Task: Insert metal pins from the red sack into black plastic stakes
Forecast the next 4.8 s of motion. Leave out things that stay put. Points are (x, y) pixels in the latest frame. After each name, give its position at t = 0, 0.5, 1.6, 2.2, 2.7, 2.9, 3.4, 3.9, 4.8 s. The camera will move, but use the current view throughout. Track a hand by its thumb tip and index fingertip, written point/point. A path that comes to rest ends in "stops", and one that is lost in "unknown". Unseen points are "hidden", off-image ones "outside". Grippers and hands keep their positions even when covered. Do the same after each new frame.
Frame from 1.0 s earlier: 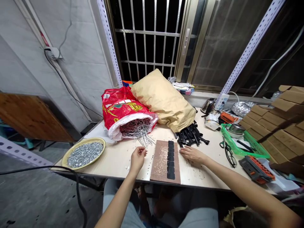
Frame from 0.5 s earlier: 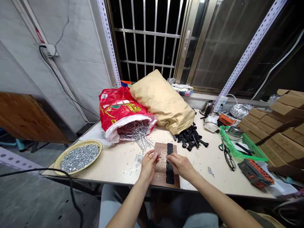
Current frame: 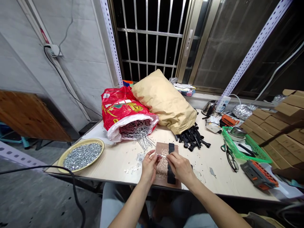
black plastic stake with metal pin: (166, 158) (165, 159) (171, 167) (168, 165) (168, 167) (168, 167) (167, 169) (176, 166) (181, 171)
left hand: (158, 155)/(153, 151) (158, 158)/(154, 149) (161, 165)/(159, 151) (162, 165)/(159, 152) (162, 167)/(160, 152) (162, 167)/(161, 152) (163, 168)/(161, 153) (166, 169)/(163, 152) (156, 162)/(156, 157)
right hand: (168, 159)/(166, 160) (167, 162)/(165, 163) (169, 168)/(169, 168) (171, 167)/(169, 168) (170, 169)/(170, 171) (170, 170)/(170, 171) (170, 170)/(170, 173) (176, 165)/(175, 167) (180, 172)/(181, 175)

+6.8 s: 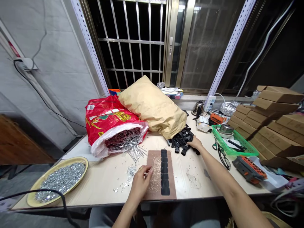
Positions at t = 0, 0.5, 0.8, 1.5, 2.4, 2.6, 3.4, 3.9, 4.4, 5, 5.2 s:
bunch of black plastic stakes: (186, 142) (180, 146) (159, 154) (149, 163) (158, 167) (150, 163) (150, 164) (156, 167) (150, 158) (143, 164) (146, 171)
left hand: (152, 171)/(153, 168) (169, 165)/(168, 159) (162, 158)/(163, 155) (137, 155)/(141, 156) (153, 171)/(158, 163) (150, 167)/(150, 160) (149, 168)/(150, 164) (152, 172)/(159, 162) (152, 165)/(151, 162) (151, 167)/(148, 159) (153, 172)/(150, 163)
right hand: (188, 143)/(192, 138) (180, 147)/(184, 140) (159, 162)/(160, 153) (156, 163)/(161, 157) (159, 161)/(159, 164) (160, 151)/(159, 156) (154, 156)/(154, 159) unknown

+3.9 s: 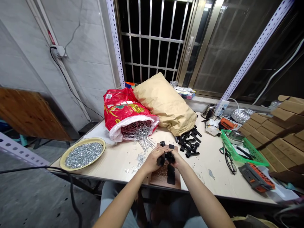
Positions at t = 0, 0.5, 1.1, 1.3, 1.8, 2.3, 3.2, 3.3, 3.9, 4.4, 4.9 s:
bunch of black plastic stakes: (166, 156) (160, 148) (154, 152) (157, 158) (160, 161) (160, 159) (132, 159) (133, 165) (133, 171) (134, 178) (124, 165)
metal pin: hidden hidden hidden hidden hidden hidden (150, 138) (149, 136) (140, 166) hidden hidden
left hand: (162, 160)/(169, 152) (163, 153)/(161, 151) (162, 155)/(158, 148) (163, 160)/(160, 152) (164, 168)/(161, 154) (166, 164)/(161, 153) (140, 161)/(137, 157) (141, 165)/(135, 156) unknown

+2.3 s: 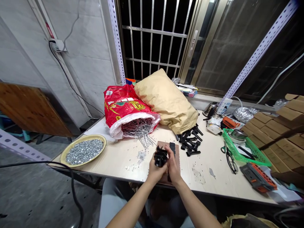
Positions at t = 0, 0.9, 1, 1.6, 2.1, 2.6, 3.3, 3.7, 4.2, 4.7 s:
bunch of black plastic stakes: (161, 157) (132, 157) (133, 162) (134, 168) (134, 175) (124, 163) (136, 169) (136, 173) (134, 174) (129, 160)
metal pin: hidden (151, 136) (150, 134) (140, 165) hidden hidden hidden hidden hidden hidden
metal pin: hidden hidden hidden hidden hidden (151, 143) (141, 152) (138, 168) hidden hidden
left hand: (166, 162)/(162, 151) (141, 159)/(137, 155) (142, 162)/(136, 154) unknown
right hand: (170, 158)/(165, 149) (155, 138)/(153, 139) (155, 135)/(154, 135) (145, 173)/(143, 177) (140, 170)/(137, 172) (156, 144)/(156, 143) (154, 153)/(153, 154) (142, 173)/(140, 178) (141, 165)/(139, 162) (150, 134)/(154, 139)

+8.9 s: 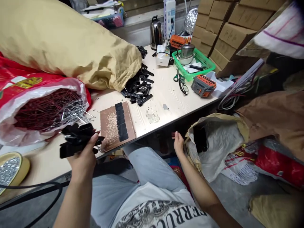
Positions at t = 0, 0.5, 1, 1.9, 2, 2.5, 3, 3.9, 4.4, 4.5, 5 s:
bunch of black plastic stakes: (80, 140) hidden hidden outside outside outside outside (15, 161) (27, 163) (27, 163) outside
metal pin: hidden hidden hidden (68, 128) (59, 130) outside (100, 132) outside outside outside hidden

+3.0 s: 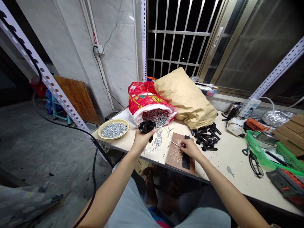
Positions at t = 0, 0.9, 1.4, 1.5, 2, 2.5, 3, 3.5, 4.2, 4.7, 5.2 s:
bunch of black plastic stakes: (147, 127) (162, 132) (167, 137) (167, 137) (163, 129) (189, 137) (215, 151) (206, 150) stops
metal pin: (176, 144) (164, 131) (165, 129) (165, 129) hidden hidden hidden hidden hidden hidden hidden
black plastic stake with metal pin: hidden hidden hidden hidden hidden hidden hidden hidden (206, 151) (187, 153) (185, 152)
left hand: (156, 130)/(152, 128) (167, 137)/(166, 130) (174, 144)/(172, 138) (174, 144)/(172, 138) (172, 133)/(171, 129) (195, 133)/(196, 136) (226, 151)/(219, 149) (161, 132)/(161, 133) (155, 133)/(156, 133) (175, 144)/(175, 144) (178, 147)/(178, 147)
right hand: (181, 146)/(180, 145) (168, 132)/(166, 130) (168, 132)/(167, 132) (169, 131)/(167, 132) (197, 115)/(192, 115) (203, 139)/(199, 135) (220, 165)/(215, 165) (217, 154)/(211, 153) (203, 150)/(201, 151) (184, 152)/(184, 154) (185, 153)/(186, 156)

